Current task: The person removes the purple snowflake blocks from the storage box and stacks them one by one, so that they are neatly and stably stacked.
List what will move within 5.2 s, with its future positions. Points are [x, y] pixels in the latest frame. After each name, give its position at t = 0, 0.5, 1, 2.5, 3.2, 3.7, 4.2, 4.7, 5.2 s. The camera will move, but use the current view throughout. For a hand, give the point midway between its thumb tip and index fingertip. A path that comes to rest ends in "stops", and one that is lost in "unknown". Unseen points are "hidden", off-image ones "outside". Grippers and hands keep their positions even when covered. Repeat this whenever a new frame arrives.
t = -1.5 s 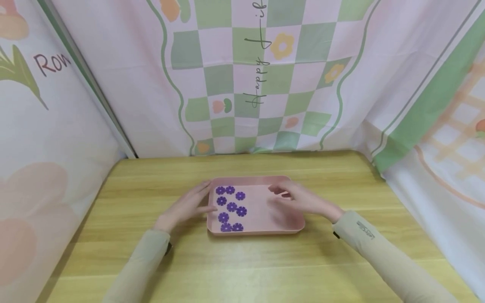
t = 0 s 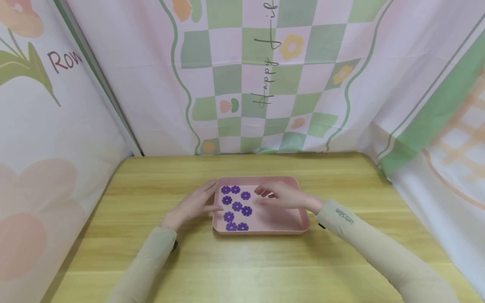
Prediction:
right hand: [267, 198] [262, 202] [260, 205] [258, 210] stops

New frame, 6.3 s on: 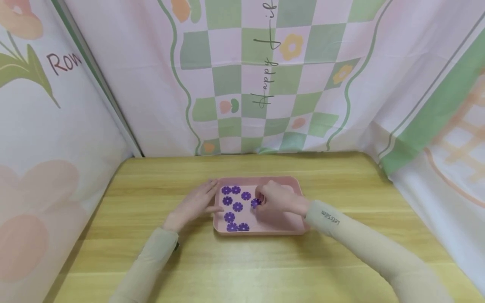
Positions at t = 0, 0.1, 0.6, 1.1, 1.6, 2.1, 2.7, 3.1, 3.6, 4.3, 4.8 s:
purple snowflake block: [255, 204] [259, 201] [276, 194] [295, 188] [309, 188] [318, 191] [324, 197] [326, 200] stops
right hand: [267, 207] [270, 204] [288, 197] [306, 191] [322, 191] [331, 194] [336, 200] stops

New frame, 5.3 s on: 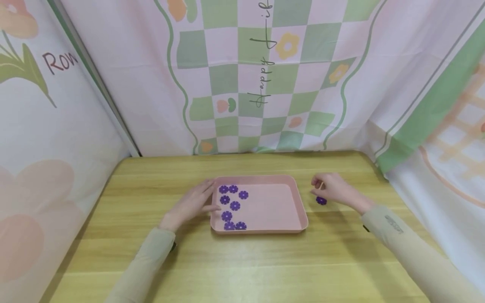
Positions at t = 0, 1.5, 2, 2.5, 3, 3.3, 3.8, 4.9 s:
right hand: [322, 189] [273, 190] [263, 192] [257, 193] [254, 196] stops

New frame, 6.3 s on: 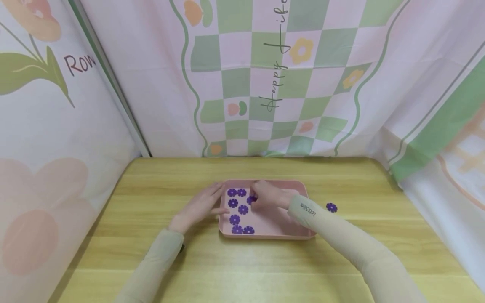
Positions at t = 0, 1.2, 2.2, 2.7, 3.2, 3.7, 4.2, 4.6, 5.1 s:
purple snowflake block: [252, 200] [268, 193] [296, 188] [313, 189] [323, 194] [330, 201] [332, 205] stops
right hand: [263, 203] [278, 196] [307, 190] [325, 193] [335, 197] [340, 203] [343, 208] stops

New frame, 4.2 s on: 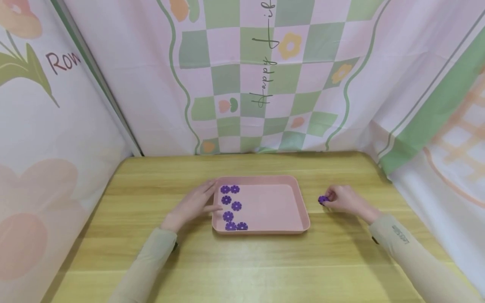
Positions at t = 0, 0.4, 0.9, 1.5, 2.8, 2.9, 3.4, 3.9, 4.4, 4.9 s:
right hand: [334, 202] [334, 202] [334, 203] [334, 199] [300, 190] [296, 190] [280, 194] [268, 198] [258, 201] [251, 203]

